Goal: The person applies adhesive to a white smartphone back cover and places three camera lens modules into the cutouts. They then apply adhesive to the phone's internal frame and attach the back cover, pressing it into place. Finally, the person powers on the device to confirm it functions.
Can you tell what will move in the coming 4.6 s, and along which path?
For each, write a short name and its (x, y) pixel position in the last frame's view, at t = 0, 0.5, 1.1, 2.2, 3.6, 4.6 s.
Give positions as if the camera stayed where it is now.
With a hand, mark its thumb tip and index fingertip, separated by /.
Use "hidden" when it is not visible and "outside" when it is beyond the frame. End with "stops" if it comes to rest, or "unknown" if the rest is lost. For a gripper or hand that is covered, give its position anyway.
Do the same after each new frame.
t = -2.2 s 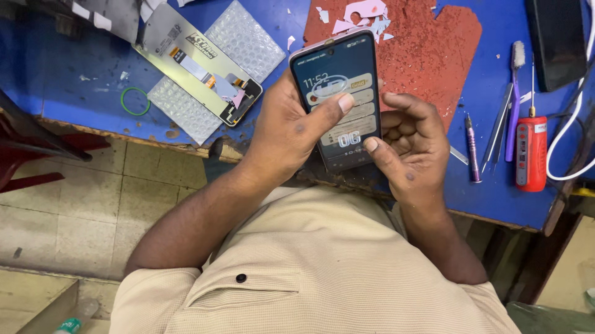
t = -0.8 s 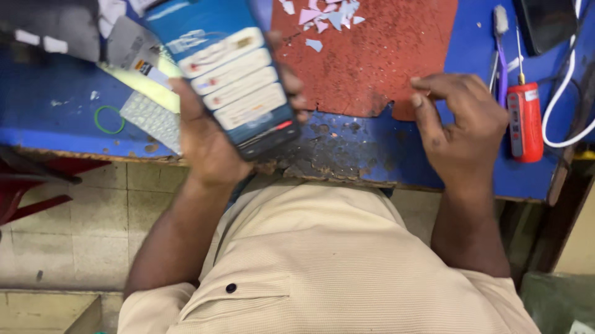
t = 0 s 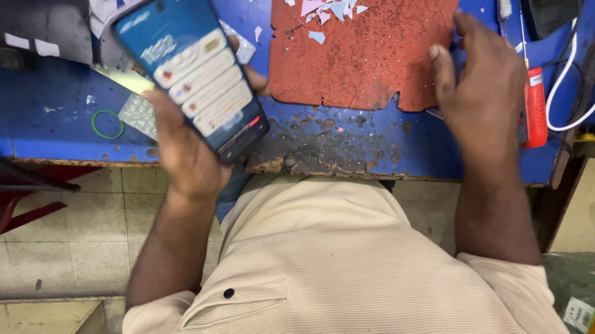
smartphone: (192, 76) (250, 24) (239, 11) (306, 38) (283, 54) (297, 55)
red rubber mat: (358, 46) (361, 46) (370, 54) (424, 116) (502, 302) outside
pile of pink and blue cover fragments: (325, 11) (328, 9) (347, 16) (428, 97) hidden hidden
left hand: (144, 95)/(224, 55) outside outside outside/(332, 6) (242, 20)/(303, 32) (255, 33)/(320, 40)
right hand: (433, 54)/(449, 26) (441, 35)/(443, 9) (428, 71)/(432, 32) (445, 96)/(453, 77) (499, 312)/(506, 314) outside

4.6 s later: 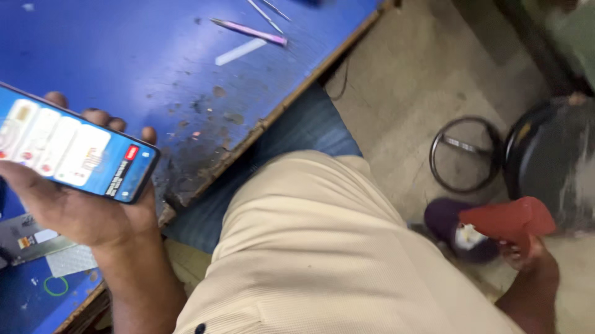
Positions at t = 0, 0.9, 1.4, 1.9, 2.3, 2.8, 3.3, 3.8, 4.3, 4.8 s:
smartphone: (67, 147) outside (52, 143) outside outside (65, 141) (51, 116) (55, 83) (124, 116) (105, 116)
red rubber mat: (509, 221) (118, 84) (121, 71) outside (98, 94) (84, 74) stops
green-backed display panel: hidden hidden hidden hidden hidden hidden hidden (186, 30) outside (207, 6)
left hand: (6, 173)/(74, 120) outside/(22, 200) (1, 184)/(63, 108) outside outside/(9, 200) (20, 180)/(79, 108) (33, 153)/(69, 88) (117, 120)/(39, 80) (111, 155)/(79, 126) (83, 161)/(58, 137)
right hand: (507, 229)/(510, 243) (165, 9)/(170, 4) (181, 23)/outside (142, 58)/(134, 58) (198, 49)/(191, 52) outside (184, 102)/(166, 78) (197, 106)/(172, 49) (212, 78)/outside (216, 82)/outside

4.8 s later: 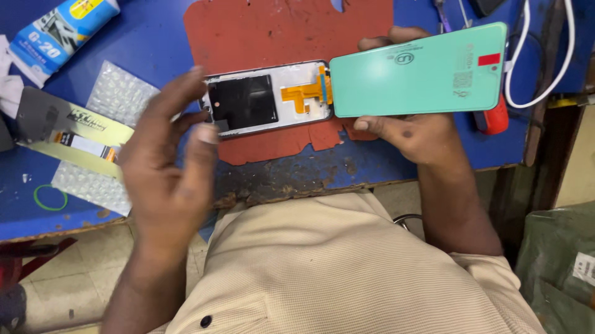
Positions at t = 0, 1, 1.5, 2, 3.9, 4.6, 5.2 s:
smartphone: (267, 98) (263, 98) (263, 98) (263, 98) (287, 103) stops
green-backed display panel: (416, 72) (409, 84) (405, 87) (418, 55) hidden hidden hidden
black charging cable: hidden hidden hidden hidden hidden (528, 121) (534, 180)
small red pull tab: (489, 59) (461, 79) hidden hidden hidden hidden hidden
left hand: (216, 126)/(202, 79) (444, 114)/(446, 73) (449, 149)/(441, 133) (186, 12)/(192, 5) (271, 141)/(269, 67) (276, 140)/(282, 63) (287, 147)/(293, 67)
right hand: (355, 121)/(395, 37) (340, 107)/(374, 31) (394, 94)/(385, 18) (367, 106)/(406, 6) (564, 43)/(564, 43) (527, 143)/(542, 131) (511, 164)/(508, 157)

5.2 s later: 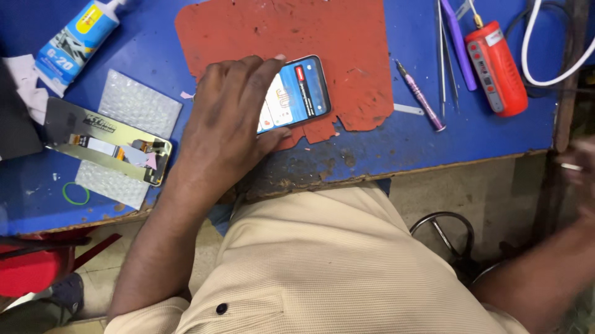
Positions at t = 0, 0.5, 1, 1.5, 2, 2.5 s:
black charging cable: (578, 169) (399, 95) (380, 76) (385, 87) (387, 91) (404, 96)
left hand: (284, 141)/(277, 60) (280, 139)/(283, 62) (284, 144)/(274, 71) (287, 142)/(275, 71) (290, 141)/(286, 81) (297, 137)/(251, 66)
right hand: (549, 151)/(545, 143) (372, 97)/(379, 86) (346, 82)/(354, 77) (344, 86)/(355, 86) (329, 101)/(328, 67) (333, 103)/(337, 90)

